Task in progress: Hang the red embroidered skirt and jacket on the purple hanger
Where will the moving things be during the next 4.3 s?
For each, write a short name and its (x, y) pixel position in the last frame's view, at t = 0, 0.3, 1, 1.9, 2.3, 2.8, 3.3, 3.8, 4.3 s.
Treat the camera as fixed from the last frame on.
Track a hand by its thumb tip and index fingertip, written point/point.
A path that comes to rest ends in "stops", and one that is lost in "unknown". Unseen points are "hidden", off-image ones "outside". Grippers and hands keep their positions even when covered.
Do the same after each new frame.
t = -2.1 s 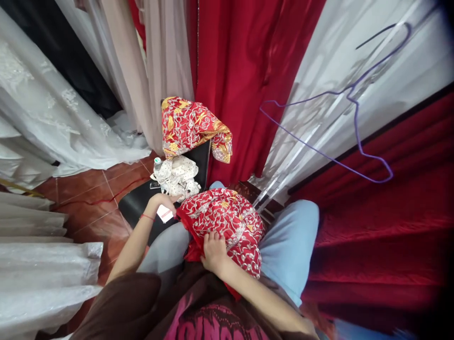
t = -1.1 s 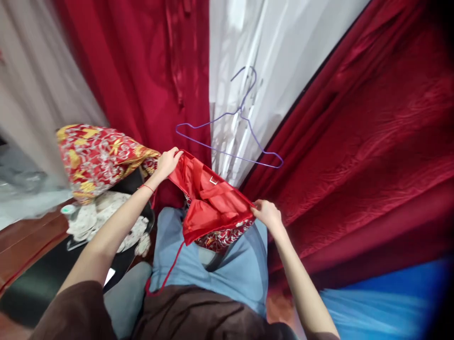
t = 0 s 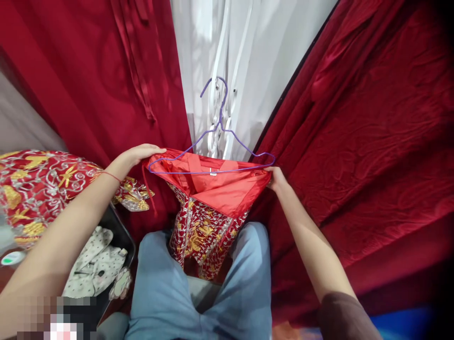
red embroidered skirt: (208, 213) (209, 214) (207, 216) (215, 216) (208, 229) (207, 228) (205, 220) (210, 233) (206, 230)
purple wire hanger: (216, 144) (216, 144) (214, 145) (213, 146) (204, 151) (204, 154) (207, 152) (214, 157) (213, 158)
left hand: (169, 152)/(164, 155) (158, 140)/(156, 150) (156, 145)/(147, 147) (165, 147)/(162, 150) (139, 154)/(134, 160) (147, 171)/(131, 174) (151, 146)/(150, 138) (156, 188)/(152, 197) (153, 192)/(147, 204)

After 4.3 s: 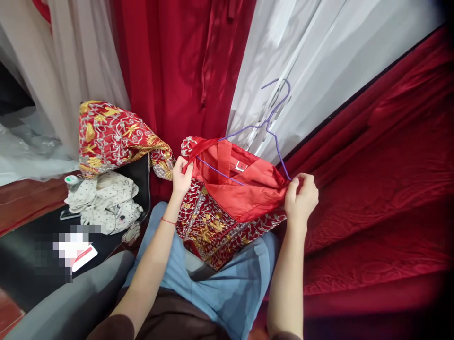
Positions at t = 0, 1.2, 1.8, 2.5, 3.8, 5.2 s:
red embroidered skirt: (226, 208) (231, 207) (234, 206) (214, 209) (251, 216) (228, 224)
purple wire hanger: (252, 149) (259, 143) (254, 136) (240, 135) (246, 143) (245, 145)
left hand: (191, 163)/(184, 170) (223, 162)/(217, 165) (282, 159)/(276, 153) (215, 131)/(215, 125) (245, 231)/(234, 200) (195, 178)/(196, 182)
right hand: (295, 180)/(292, 177) (319, 170)/(313, 167) (331, 157)/(322, 160) (277, 163)/(276, 161) (279, 160)/(277, 159) (280, 165)/(277, 163)

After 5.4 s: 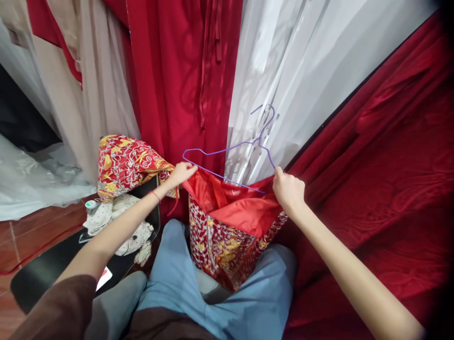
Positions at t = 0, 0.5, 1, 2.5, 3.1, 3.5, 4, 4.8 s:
red embroidered skirt: (228, 231) (224, 219) (233, 222) (227, 220) (228, 221) (226, 227) (226, 227) (240, 216)
purple wire hanger: (243, 159) (242, 158) (256, 158) (251, 156) (255, 150) stops
left hand: (195, 168)/(192, 175) (186, 142)/(182, 146) (230, 143)/(225, 151) (216, 163)/(217, 154) (220, 163)/(216, 160) (221, 168)/(220, 166) (219, 169)/(219, 167) (221, 172)/(221, 171)
right hand: (279, 177)/(276, 175) (275, 179)/(272, 176) (288, 179)/(285, 175) (273, 198)/(261, 182) (233, 175)/(228, 168) (228, 175)/(225, 173) (219, 132)/(224, 129) (222, 209)/(223, 210)

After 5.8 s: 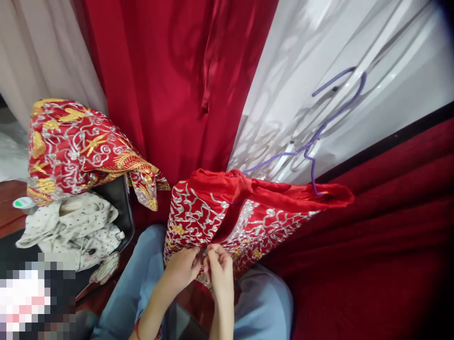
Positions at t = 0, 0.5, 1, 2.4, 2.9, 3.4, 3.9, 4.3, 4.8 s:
left hand: (199, 260)/(202, 264) (199, 251)/(201, 260) (205, 253)/(203, 263) (211, 245)/(207, 259) (207, 248)/(214, 250) (221, 262)/(219, 261) (204, 241)/(208, 236) (207, 245)/(211, 242) (210, 250)/(212, 247)
right hand: (210, 244)/(210, 254) (204, 246)/(202, 260) (220, 218)/(218, 223) (222, 257)/(220, 247) (218, 286)/(207, 261) (220, 268)/(218, 257) (225, 263)/(223, 263) (222, 273)/(222, 272) (207, 284)/(206, 287)

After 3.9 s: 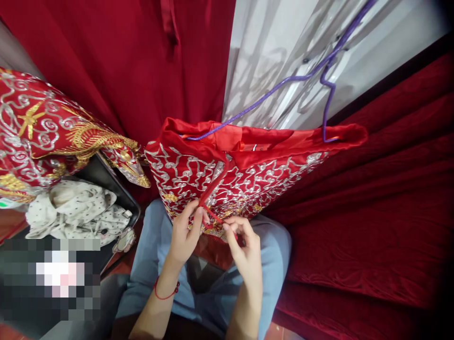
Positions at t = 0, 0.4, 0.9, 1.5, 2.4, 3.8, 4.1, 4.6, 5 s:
red embroidered skirt: (234, 179) (236, 180) (235, 178) (236, 177) (233, 176) (228, 185) (234, 185) (235, 183) (249, 184)
left hand: (202, 209)/(206, 203) (205, 212)/(209, 209) (209, 217)/(211, 214) (217, 224)/(218, 226) (213, 218)/(211, 216) (142, 156)/(143, 143) (189, 182)/(187, 165) (226, 147)/(220, 144) (207, 130)/(207, 131)
right hand: (226, 225)/(225, 225) (223, 235)/(223, 233) (211, 245)/(210, 247) (226, 226)/(222, 211) (215, 222)/(213, 227) unknown

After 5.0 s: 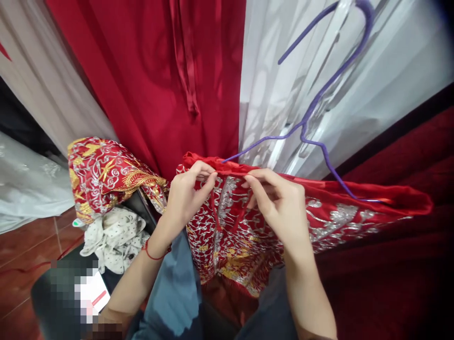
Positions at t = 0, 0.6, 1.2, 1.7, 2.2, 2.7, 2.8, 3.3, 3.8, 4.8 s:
red embroidered skirt: (252, 227) (266, 234) (258, 241) (255, 245) (253, 236) (262, 238) (263, 236) (275, 239) (271, 239) (208, 229)
left hand: (215, 176)/(215, 176) (195, 188)/(200, 186) (232, 226)/(233, 217) (232, 220)/(226, 221) (197, 190)/(194, 188) (200, 183)/(197, 181) (199, 182)/(196, 180) (188, 176)/(183, 167) (193, 157)/(190, 151) (181, 160)/(194, 158)
right hand: (250, 178)/(245, 181) (243, 213)/(233, 211) (238, 215)/(222, 212) (231, 215)/(222, 209) (258, 193)/(250, 185) (276, 192)/(271, 184) (280, 195)/(272, 187) (375, 205)/(373, 195) (384, 201)/(380, 196) unknown

